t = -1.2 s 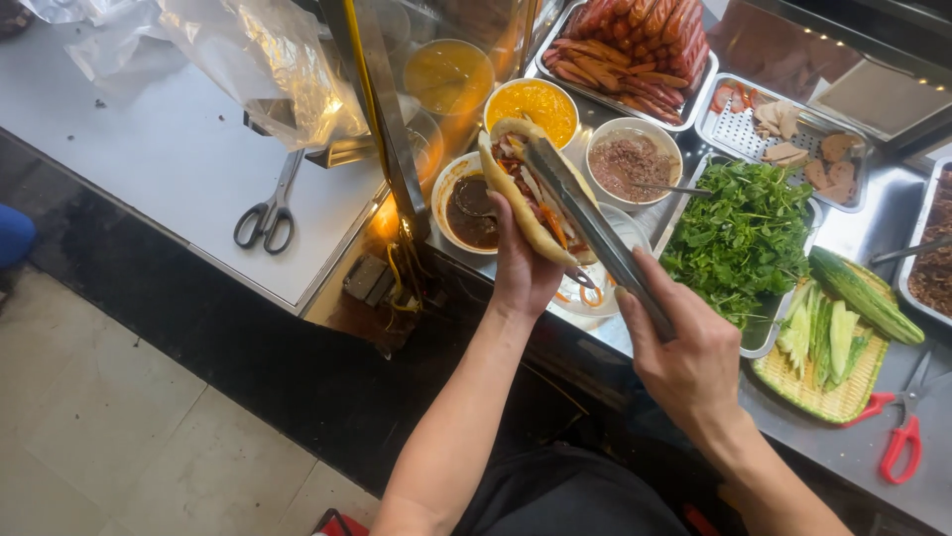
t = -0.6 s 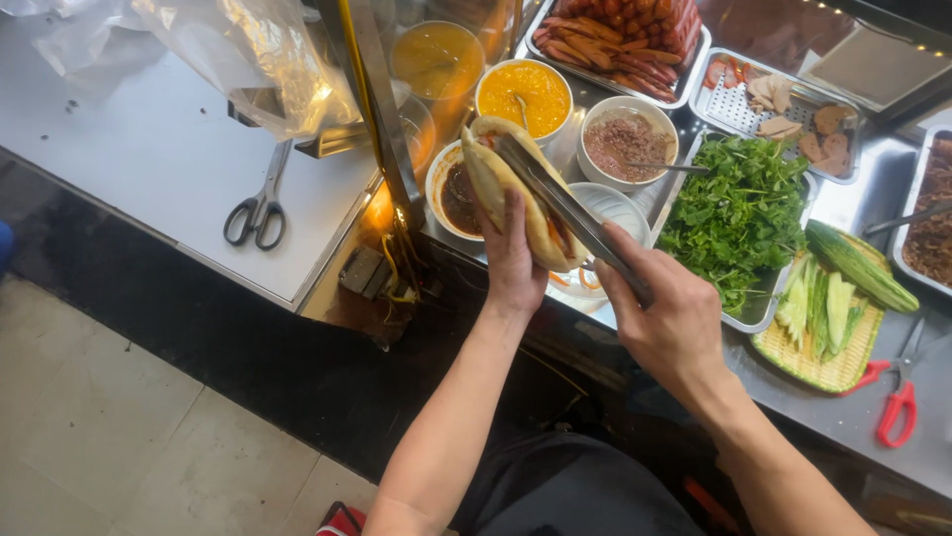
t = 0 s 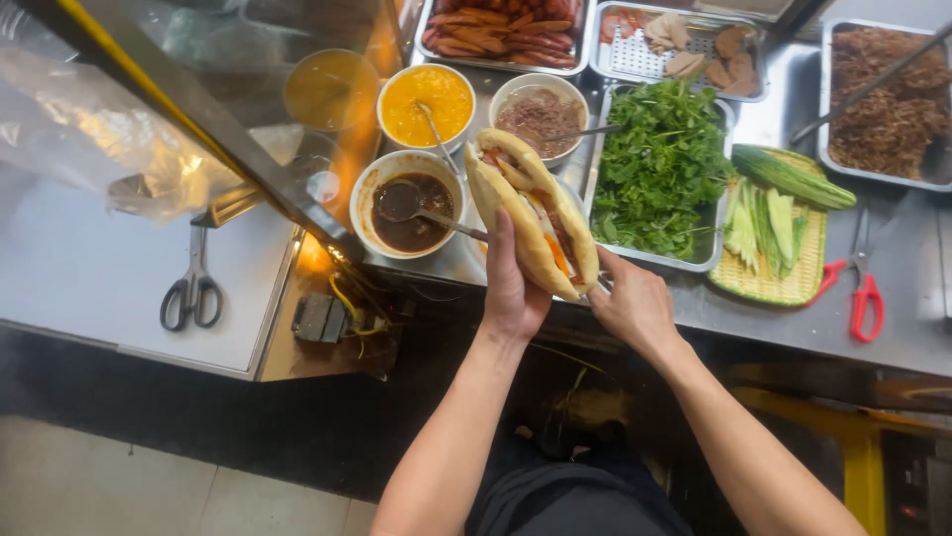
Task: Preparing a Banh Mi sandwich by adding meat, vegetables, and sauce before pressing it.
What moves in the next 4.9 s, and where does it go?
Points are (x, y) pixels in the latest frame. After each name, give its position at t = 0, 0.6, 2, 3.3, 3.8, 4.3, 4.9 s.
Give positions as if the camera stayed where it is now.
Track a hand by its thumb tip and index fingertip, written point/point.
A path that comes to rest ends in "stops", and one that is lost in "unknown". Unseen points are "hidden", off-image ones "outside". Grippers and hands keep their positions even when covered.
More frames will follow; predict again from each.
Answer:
filled banh mi sandwich: (531, 213) outside outside hidden hidden hidden hidden
metal tongs: (601, 277) (536, 240) (536, 240) (536, 240) (536, 240) (536, 240) (559, 248)
clear plastic bowl: (521, 226) (521, 226) (521, 226) (521, 226) (521, 226) (521, 226) (538, 259)
left hand: (496, 201)/(513, 180) outside outside outside outside (609, 361)/(581, 344) (518, 313)/(497, 288)
right hand: (583, 279)/(591, 246) outside outside outside outside (751, 343)/(735, 330) (583, 297)/(609, 266)

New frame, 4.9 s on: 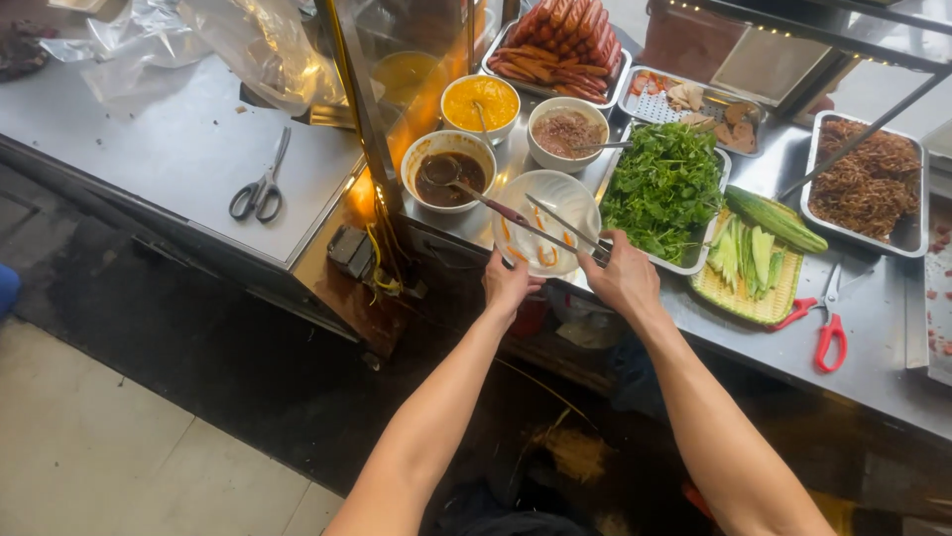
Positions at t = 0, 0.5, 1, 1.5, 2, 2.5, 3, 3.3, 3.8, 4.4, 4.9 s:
metal tongs: (565, 228) (566, 274) (605, 286) (635, 287) (627, 298) (607, 309) (728, 285) (757, 281) (797, 286) (716, 289) (672, 275)
clear plastic bowl: (546, 223) (558, 251) (542, 264) (544, 265) (560, 256) (596, 270) (668, 247) (662, 242) (633, 239) (652, 252) (655, 261)
bunch of pickled carrot and radish strips: (533, 241) (543, 269) (531, 293) (530, 300) (540, 288) (560, 281) (665, 237) (693, 243) (726, 272) stops
left hand: (520, 259)/(507, 242) (531, 292)/(503, 260) (520, 312)/(484, 283) (528, 316)/(487, 286) (536, 306)/(499, 279) (560, 313)/(535, 276) (629, 281)/(598, 251) (629, 276)/(595, 246) (605, 278)/(577, 243) (622, 291)/(586, 256) (622, 297)/(589, 264)
right hand: (577, 253)/(604, 238) (582, 302)/(576, 278) (637, 306)/(627, 287) (650, 296)/(648, 281) (638, 308)/(634, 293) (626, 341)/(617, 318) (744, 327)/(740, 298) (772, 321)/(774, 296) (803, 314)/(809, 295) (721, 311)/(719, 295) (683, 305)/(676, 285)

